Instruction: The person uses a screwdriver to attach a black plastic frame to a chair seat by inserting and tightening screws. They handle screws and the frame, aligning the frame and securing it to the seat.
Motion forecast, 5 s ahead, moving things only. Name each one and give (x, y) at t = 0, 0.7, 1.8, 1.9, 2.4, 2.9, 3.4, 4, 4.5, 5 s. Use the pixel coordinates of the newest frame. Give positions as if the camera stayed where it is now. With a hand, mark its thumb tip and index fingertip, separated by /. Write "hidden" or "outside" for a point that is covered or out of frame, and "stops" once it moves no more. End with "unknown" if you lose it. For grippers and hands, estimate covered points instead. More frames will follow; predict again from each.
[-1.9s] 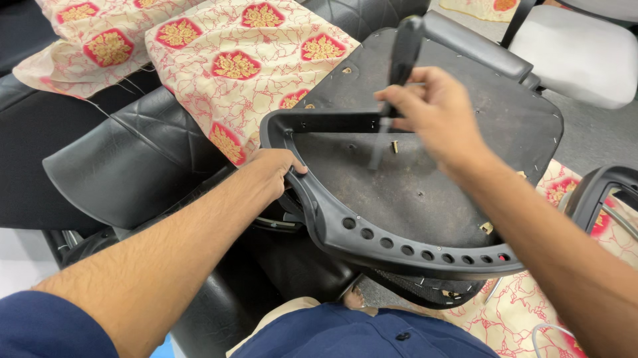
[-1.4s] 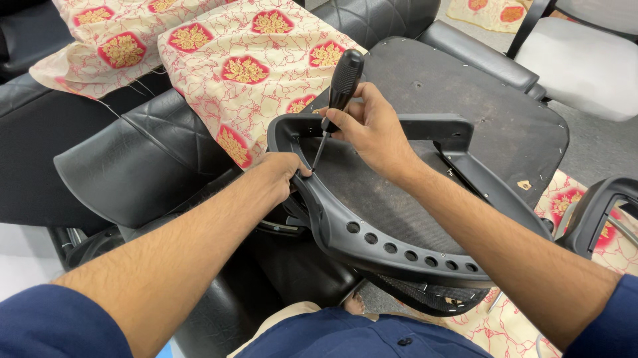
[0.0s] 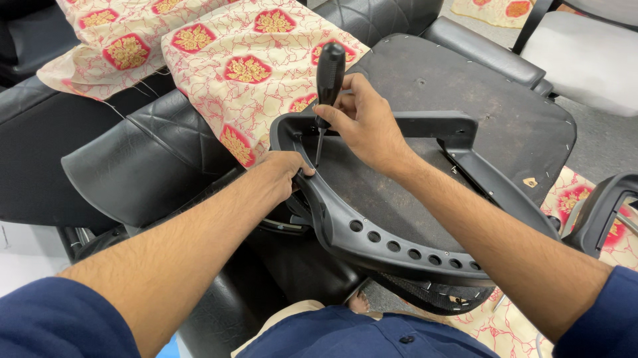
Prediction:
black-handled screwdriver: (327, 94) (328, 90) (308, 95) (309, 94) (305, 96) (305, 95) (304, 93) (298, 96) (316, 98) (325, 102)
right hand: (321, 108)/(331, 95) (322, 101)/(328, 88) (304, 114)/(317, 98) (299, 115)/(310, 104) (299, 124)/(314, 114) (302, 121)/(300, 116) (302, 115)/(296, 108) (301, 122)/(296, 116) (306, 124)/(301, 114) (306, 127)/(320, 119)

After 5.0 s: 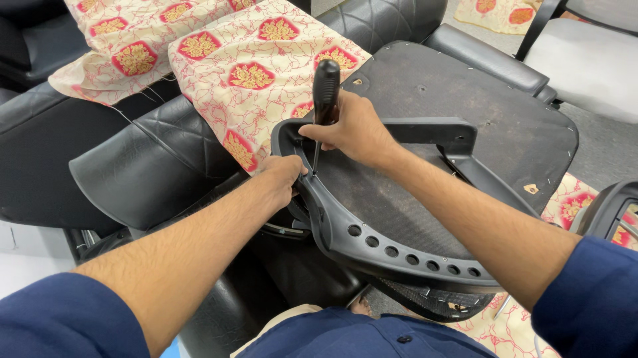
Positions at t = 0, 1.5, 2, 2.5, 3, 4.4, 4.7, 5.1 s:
black-handled screwdriver: (323, 107) (306, 103) (314, 98) (317, 98) (307, 100) (301, 104) (297, 107) (297, 102)
right hand: (304, 132)/(319, 124) (303, 131)/(311, 121) (308, 126)/(302, 116) (302, 126)/(305, 115) (300, 130)/(308, 116) (301, 131)/(293, 121) (299, 134)/(293, 126) (298, 130)/(295, 121)

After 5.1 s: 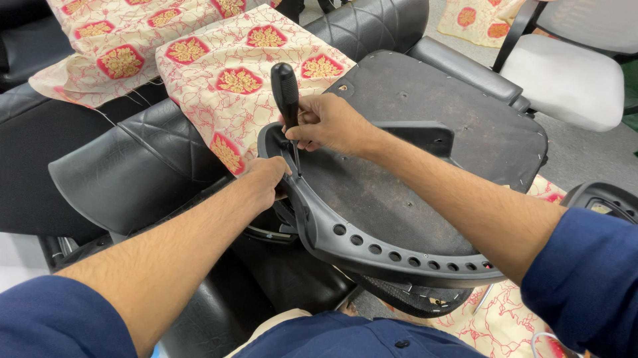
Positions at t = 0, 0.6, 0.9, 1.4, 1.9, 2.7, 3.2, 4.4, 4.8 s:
black-handled screwdriver: (288, 107) (286, 113) (285, 112) (297, 106) (294, 106) (441, 119) (511, 171) (465, 167) (467, 163)
small metal screw: hidden hidden hidden hidden hidden hidden hidden (414, 180) (397, 176)
left hand: (288, 170)/(286, 167) (289, 170)/(288, 167) (289, 170)/(287, 166) (288, 168)/(287, 164) (291, 167)/(287, 162) (292, 164)/(262, 138) (406, 174)/(401, 164) (408, 179)/(405, 180) (400, 185)/(399, 179)
right hand: (288, 135)/(285, 126) (291, 140)/(296, 132) (286, 140)/(285, 129) (294, 136)/(298, 126) (293, 133)/(295, 127) (434, 110)/(433, 111) (501, 183)/(512, 182) (477, 157)/(484, 151) (404, 179)/(396, 172)

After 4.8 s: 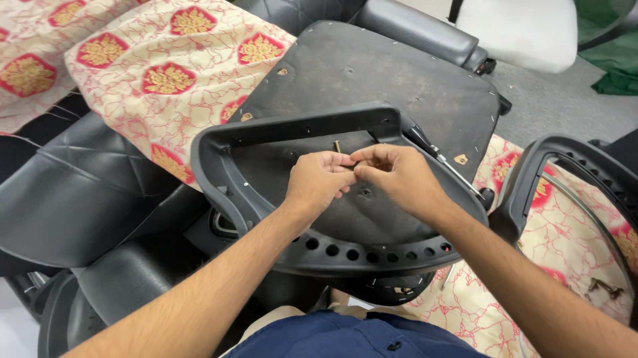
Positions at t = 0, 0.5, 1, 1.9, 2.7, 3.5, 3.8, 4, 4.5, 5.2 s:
black plastic armrest frame: (332, 256) (332, 256) (332, 256) (346, 247) (354, 265) (354, 260) (354, 259) (353, 261) (356, 260) (360, 260)
small metal screw: (352, 166) (319, 183) (323, 182) (316, 199) (238, 164) stops
left hand: (355, 176)/(355, 168) (314, 185)/(309, 164) (315, 183)/(314, 166) (232, 160)/(222, 139) (236, 160)/(239, 159) (234, 157)/(241, 160) (229, 152)/(238, 156) (223, 151)/(235, 154) (227, 152)/(237, 154) (236, 156)/(243, 157)
right hand: (359, 169)/(351, 161) (323, 186)/(318, 184) (325, 182)/(324, 186) (318, 195)/(318, 197) (240, 167)/(251, 173) (238, 161)/(250, 166) (243, 161)/(251, 166) (242, 162)/(248, 165) stops

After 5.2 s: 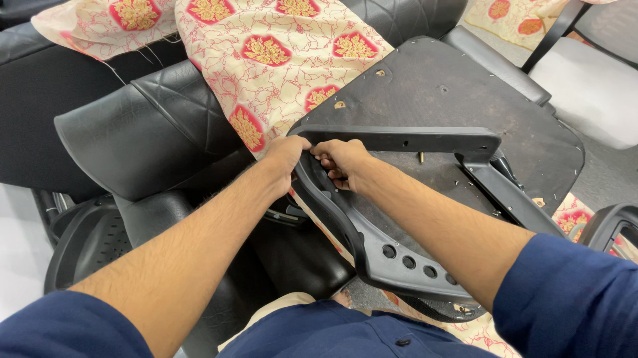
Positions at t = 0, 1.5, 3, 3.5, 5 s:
black-handled screwdriver: (502, 167) (501, 177) (362, 96) (357, 95) (353, 87)
black plastic armrest frame: (426, 276) (416, 285) (447, 284) (448, 287) (442, 290)
left hand: (308, 143)/(310, 146) (312, 151)/(305, 145) (326, 161)/(325, 150) (328, 163)/(323, 143) (325, 164)/(323, 145)
right hand: (313, 151)/(326, 158) (495, 182)/(494, 180) (350, 108)/(361, 91) (337, 112)/(353, 89) (336, 110)/(342, 92)

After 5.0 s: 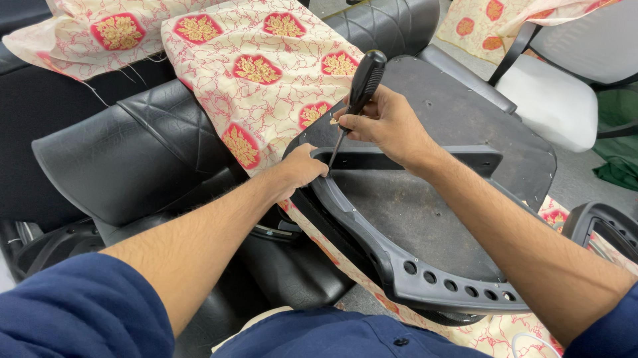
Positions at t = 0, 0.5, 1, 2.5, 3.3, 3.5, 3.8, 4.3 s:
black-handled screwdriver: (359, 97) (349, 104) (348, 101) (337, 104) (335, 106) (333, 104) (337, 107) (330, 104)
right hand: (343, 119)/(346, 103) (340, 128)/(335, 112) (338, 125)/(334, 112) (330, 133)/(321, 120) (323, 134)/(332, 119) (328, 136)/(321, 122) (320, 136)/(333, 121) (320, 132)/(329, 116)

